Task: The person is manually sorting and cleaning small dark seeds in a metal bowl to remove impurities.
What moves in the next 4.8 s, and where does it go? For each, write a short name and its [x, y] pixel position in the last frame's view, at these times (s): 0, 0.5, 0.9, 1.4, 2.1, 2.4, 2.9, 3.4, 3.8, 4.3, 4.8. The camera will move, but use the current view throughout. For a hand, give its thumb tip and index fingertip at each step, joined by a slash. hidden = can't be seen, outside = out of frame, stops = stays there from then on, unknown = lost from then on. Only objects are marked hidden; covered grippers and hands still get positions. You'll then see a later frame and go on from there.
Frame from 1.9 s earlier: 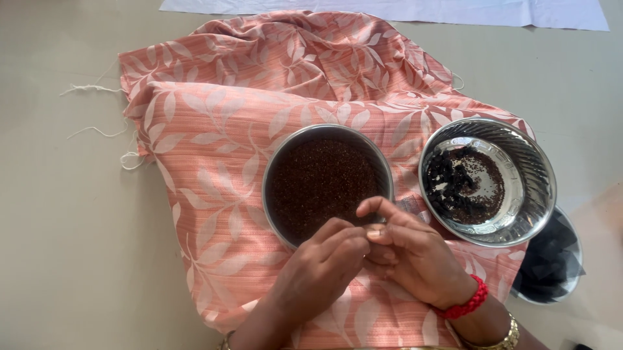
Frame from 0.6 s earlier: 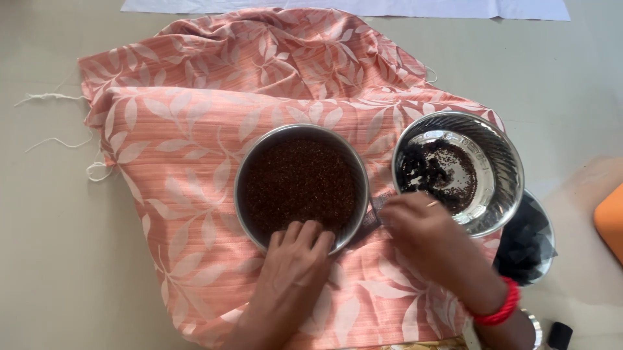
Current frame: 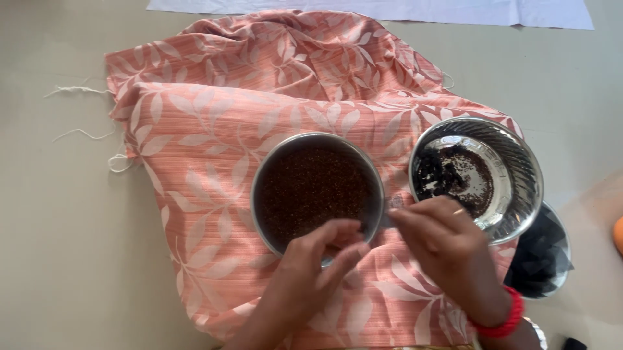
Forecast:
black mesh square: [386, 220] [329, 222] [330, 223] [341, 232] [336, 225] [337, 225] [339, 228] [347, 227] [347, 231] [345, 231] [349, 228]
left hand: [364, 249]/[359, 230] [315, 217]/[325, 209] [315, 215]/[328, 208] [334, 221]/[348, 215] [322, 218]/[337, 213] [323, 218]/[337, 214] [326, 219]/[340, 214] [343, 236]/[347, 219] [335, 238]/[338, 224] [340, 233]/[334, 208] [341, 230]/[334, 215]
right hand: [399, 228]/[395, 211] [365, 223]/[347, 205] [357, 215]/[348, 204] [354, 227]/[343, 215] [367, 214]/[355, 194] [366, 234]/[343, 217] [359, 242]/[345, 218] [363, 230]/[356, 220] [358, 235]/[349, 221] [354, 234]/[345, 224] [361, 229]/[351, 220]

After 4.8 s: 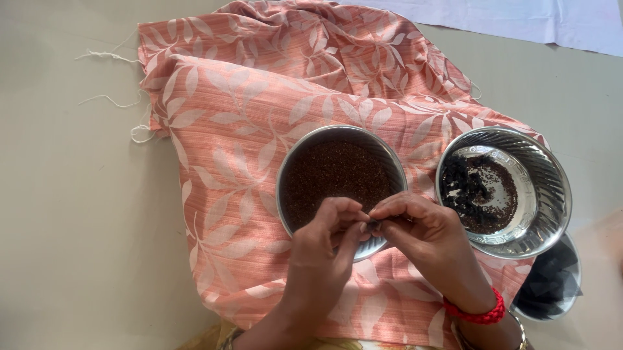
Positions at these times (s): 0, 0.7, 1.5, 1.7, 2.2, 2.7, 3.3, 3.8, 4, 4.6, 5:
black mesh square: [373, 226] [369, 228] [375, 242] [381, 243] [368, 242] [380, 240] [371, 239] [369, 238] [372, 242] [469, 187] hidden
left hand: [364, 227]/[359, 211] [366, 228]/[370, 220] [368, 242]/[373, 239] [374, 246]/[377, 239] [365, 237]/[367, 233] [374, 247]/[373, 242] [367, 250]/[362, 240] [362, 245]/[358, 236] [367, 253]/[362, 245] [368, 241]/[369, 224] [355, 229]/[359, 219]
right hand: [383, 229]/[374, 218] [376, 240]/[368, 228] [385, 248]/[378, 239] [388, 246]/[387, 242] [374, 253]/[365, 222] [385, 233]/[380, 223] [373, 243]/[378, 231] [374, 246]/[375, 207] [378, 241]/[375, 213] [470, 196]/[468, 180] [401, 234]/[405, 218]

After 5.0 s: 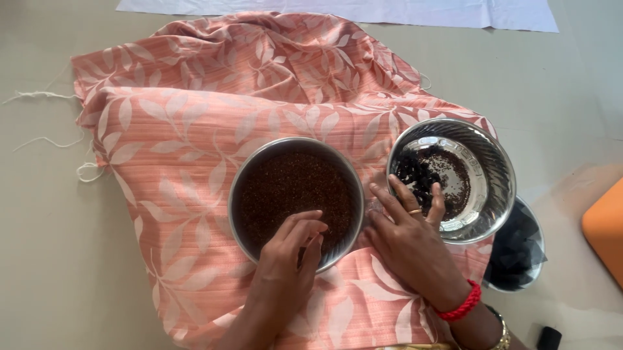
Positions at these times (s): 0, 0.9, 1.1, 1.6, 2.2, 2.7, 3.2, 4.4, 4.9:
black mesh square: [371, 213] [333, 222] [315, 231] [302, 226] [319, 234] [317, 235] [317, 231] [325, 219] [328, 224]
left hand: [319, 238]/[322, 227] [318, 223]/[326, 215] [316, 233]/[321, 217] [296, 222]/[308, 214] [320, 228]/[330, 212] [319, 229]/[326, 211] [313, 225]/[321, 206] [323, 237]/[324, 218] [323, 230]/[320, 223]
right hand: [368, 235]/[371, 218] [357, 240]/[354, 227] [341, 259]/[328, 237] [339, 224]/[328, 217] [337, 225]/[327, 216] [340, 228]/[329, 218] [354, 222]/[341, 206] [349, 219]/[344, 211] [343, 229]/[338, 205]

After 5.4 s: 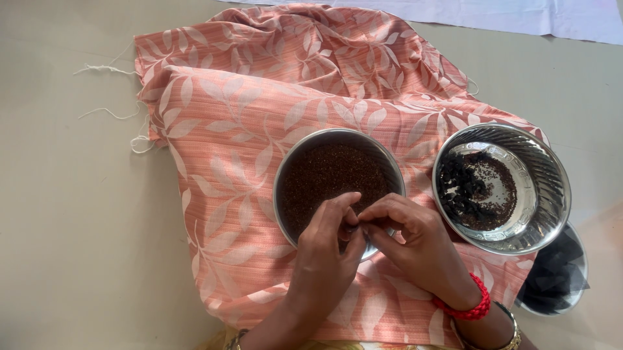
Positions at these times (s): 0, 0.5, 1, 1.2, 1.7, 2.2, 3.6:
black mesh square: [358, 226] [364, 227] [373, 227] [376, 228] [375, 228] [375, 228] [370, 232]
left hand: [361, 233]/[357, 195] [360, 232]/[355, 204] [367, 231]/[359, 197] [366, 231]/[358, 202] [366, 230]/[370, 222] [370, 230]/[372, 221] [366, 241]/[364, 234]
right hand: [367, 231]/[362, 218] [371, 230]/[366, 219] [379, 231]/[371, 218] [379, 232]/[370, 220] [377, 235]/[371, 224] [382, 225]/[372, 222] [375, 244]/[367, 226]

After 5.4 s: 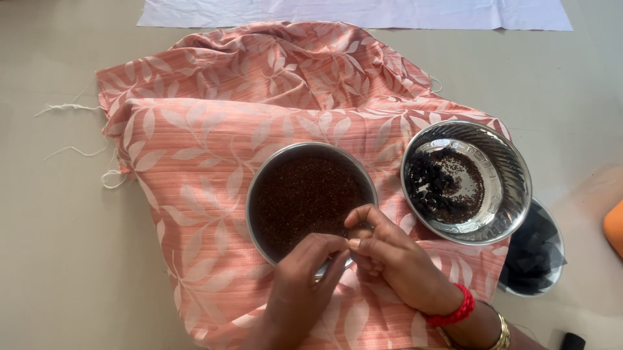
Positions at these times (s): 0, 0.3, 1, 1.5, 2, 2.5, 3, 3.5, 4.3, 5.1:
black mesh square: [350, 247] [336, 246] [352, 249] [356, 262] [377, 282] hidden hidden hidden hidden hidden
bunch of black mesh pieces: hidden hidden hidden hidden hidden hidden [562, 239] [607, 231] [432, 207] [398, 192]
left hand: [347, 256]/[342, 244] [334, 252]/[326, 241] [352, 280]/[354, 263] [343, 255]/[354, 247] [371, 294]/[373, 281] [369, 278]/[366, 262] [385, 265]/[382, 249] [378, 265]/[376, 245] [350, 276]/[346, 263] [337, 275]/[339, 267]
right hand: [357, 243]/[349, 227] [343, 250]/[339, 228] [361, 247]/[354, 238] [366, 264]/[372, 245] [387, 278]/[378, 261] [549, 185]/[549, 178] [547, 246]/[561, 228] [600, 237]/[603, 231] [432, 223]/[423, 212] [449, 169]/[445, 149]

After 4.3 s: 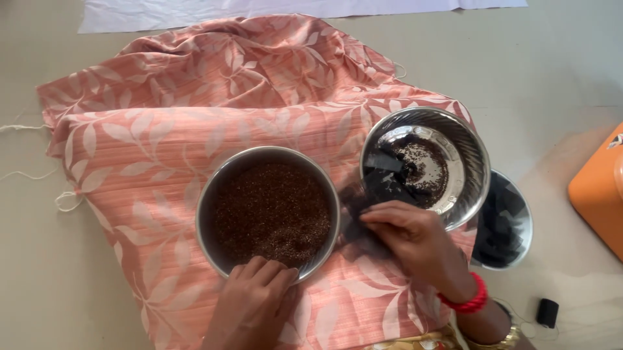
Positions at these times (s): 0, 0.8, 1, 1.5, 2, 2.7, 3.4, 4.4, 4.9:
bunch of black mesh pieces: [362, 216] [320, 205] stops
black mesh square: hidden [379, 162] [385, 171] [273, 234] [269, 237] [280, 243] [277, 241] [287, 237] [286, 238]
left hand: [298, 289]/[294, 276] [285, 288]/[288, 279] [299, 269]/[294, 238] [257, 233]/[267, 222] [256, 233]/[271, 224] [273, 236]/[292, 228] [265, 237]/[283, 225] [270, 243]/[288, 237] [272, 245]/[277, 238]
right hand: [376, 227]/[367, 217] [389, 172]/[383, 152] [395, 169]/[392, 155] [304, 225]/[297, 211] [305, 227]/[299, 221] [294, 241]/[278, 230] [289, 265]/[281, 235] [308, 235]/[302, 228] [306, 238]/[301, 224]

